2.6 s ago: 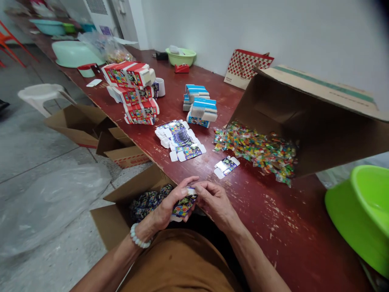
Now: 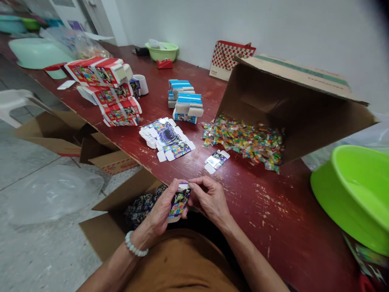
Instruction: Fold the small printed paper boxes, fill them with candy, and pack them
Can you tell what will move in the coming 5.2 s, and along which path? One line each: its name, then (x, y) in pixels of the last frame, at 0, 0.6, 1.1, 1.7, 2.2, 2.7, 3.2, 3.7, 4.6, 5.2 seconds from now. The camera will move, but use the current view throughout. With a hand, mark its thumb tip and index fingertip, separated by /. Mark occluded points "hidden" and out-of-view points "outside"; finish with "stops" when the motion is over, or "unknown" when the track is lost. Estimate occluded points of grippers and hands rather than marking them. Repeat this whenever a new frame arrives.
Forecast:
small purple printed paper box: (179, 202) (178, 203) (179, 211) (182, 207) (185, 208) (197, 213) (198, 214) (196, 216) (201, 203) (202, 205)
left hand: (180, 180)/(190, 187) (180, 182)/(191, 186) (179, 183)/(194, 192) (182, 187)/(194, 191) (187, 179)/(198, 196) (210, 201)/(209, 188) (216, 211)/(207, 186) (200, 184)/(210, 188) (212, 210)/(202, 187) (210, 211)/(206, 187)
right hand: (189, 184)/(187, 186) (188, 185)/(186, 186) (188, 191)/(190, 194) (188, 193)/(191, 196) (191, 188)/(190, 189) (207, 192)/(207, 194) (206, 197)/(205, 198) (206, 213)/(203, 197) (212, 195)/(209, 196) (211, 203)/(208, 206)

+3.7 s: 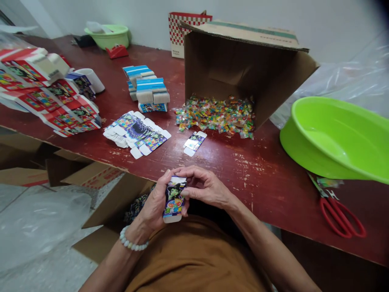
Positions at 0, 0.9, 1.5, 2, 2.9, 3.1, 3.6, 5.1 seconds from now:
small purple printed paper box: (174, 199) (180, 186) (181, 188) (183, 189) (186, 188) (187, 188) (186, 192) (183, 195)
left hand: (172, 169)/(187, 170) (193, 189)/(181, 171) (192, 191)/(184, 170) (195, 191)/(187, 174) (188, 187)/(178, 177) (192, 190)/(181, 177) (202, 198)/(195, 194) (182, 170)/(193, 186)
right hand: (182, 193)/(177, 180) (187, 175)/(186, 177) (187, 182)/(185, 187) (185, 190)/(180, 181) (193, 175)/(195, 172) (194, 174)/(196, 175) (190, 177)/(192, 180) (192, 176)/(186, 176)

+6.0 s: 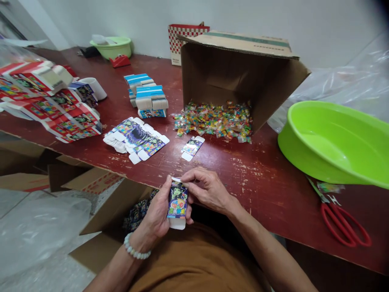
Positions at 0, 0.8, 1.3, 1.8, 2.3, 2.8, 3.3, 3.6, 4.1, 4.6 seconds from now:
left hand: (173, 177)/(189, 192) (171, 176)/(189, 202) (174, 176)/(188, 203) (177, 178)/(188, 194) (179, 180)/(188, 196) (195, 199)/(189, 198) (193, 202)/(189, 197) (196, 201)/(189, 192) (195, 194)/(189, 185) (182, 182)/(189, 181)
right hand: (185, 183)/(182, 186) (180, 183)/(179, 185) (183, 184)/(178, 187) (186, 185)/(185, 190) (186, 183)/(186, 188) (185, 182)/(186, 188) (187, 183)/(187, 188) (187, 185)/(188, 191) (190, 185)/(187, 190) (186, 197)/(182, 183)

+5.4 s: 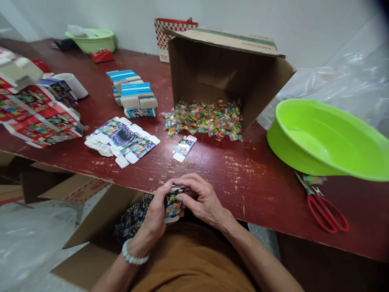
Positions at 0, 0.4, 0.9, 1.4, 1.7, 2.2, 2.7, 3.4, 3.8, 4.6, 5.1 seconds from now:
small purple printed paper box: (174, 204) (174, 200) (174, 201) (177, 205) (177, 208) (178, 208) (179, 205) (179, 226) (163, 208) (182, 199) (177, 201)
small clear candy packet: hidden hidden hidden hidden hidden hidden hidden hidden (224, 149) (181, 180) hidden
left hand: (174, 183)/(180, 186) (169, 179)/(178, 178) (172, 178)/(180, 188) (174, 180)/(189, 192) (177, 182)/(190, 185) (179, 185)/(191, 184) (179, 181)/(189, 179) (177, 217)/(171, 208) (168, 212)/(173, 203) (197, 201)/(193, 191) (175, 176)/(189, 190)
right hand: (179, 195)/(173, 184) (178, 193)/(178, 172) (179, 191)/(172, 183) (182, 187)/(182, 189) (185, 191)/(183, 191) (184, 191)/(187, 192) (184, 188)/(186, 192) (217, 139)/(216, 135) (231, 145)/(227, 144) (188, 171)/(181, 172) (192, 172)/(184, 167)

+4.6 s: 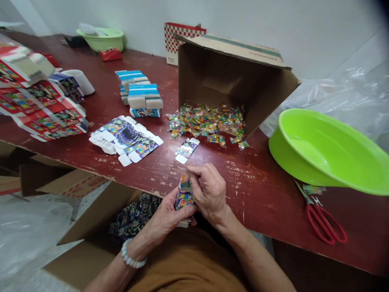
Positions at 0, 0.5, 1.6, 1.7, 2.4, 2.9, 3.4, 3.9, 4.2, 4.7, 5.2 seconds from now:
small purple printed paper box: (184, 201) (179, 204) (177, 209) (176, 210) (172, 207) (169, 184) (180, 196) (181, 202) (182, 208) stops
left hand: (199, 204)/(195, 194) (178, 178)/(191, 192) (175, 178)/(190, 194) (175, 179)/(188, 191) (176, 183)/(183, 186) (155, 167)/(168, 167) (177, 203)/(176, 187) (190, 212)/(192, 198) (180, 194)/(190, 196) (183, 195)/(190, 193) (185, 193)/(191, 194)
right hand: (192, 174)/(185, 175) (195, 176)/(188, 170) (186, 189)/(182, 194) (182, 191)/(182, 191) (179, 197)/(175, 192) (170, 199)/(180, 180) (192, 182)/(195, 171) (200, 190)/(203, 189) (199, 198)/(191, 197) (190, 207)/(186, 202) (191, 203)/(196, 174)

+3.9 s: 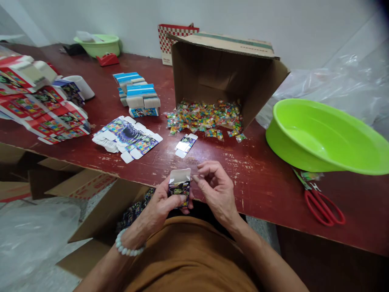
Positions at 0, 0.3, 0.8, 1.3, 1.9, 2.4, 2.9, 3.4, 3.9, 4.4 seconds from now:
small purple printed paper box: (179, 189) (180, 193) (179, 194) (182, 193) (181, 198) (181, 197) (182, 201) (184, 200) (183, 199) (180, 197)
left hand: (189, 197)/(190, 185) (177, 180)/(188, 183) (181, 181)/(187, 180) (182, 180)/(188, 182) (181, 175)/(191, 181) (179, 174)/(190, 184) (180, 174)/(192, 186) (179, 176)/(193, 185) (185, 180)/(191, 187) (179, 177)/(186, 182)
right hand: (196, 176)/(199, 175) (196, 184)/(189, 183) (188, 192)/(184, 188) (188, 188)/(192, 163) (189, 183)/(190, 186) (186, 182)/(189, 185) (187, 185)/(187, 191) (187, 184)/(188, 190) (191, 184)/(189, 188) (178, 224)/(181, 178)

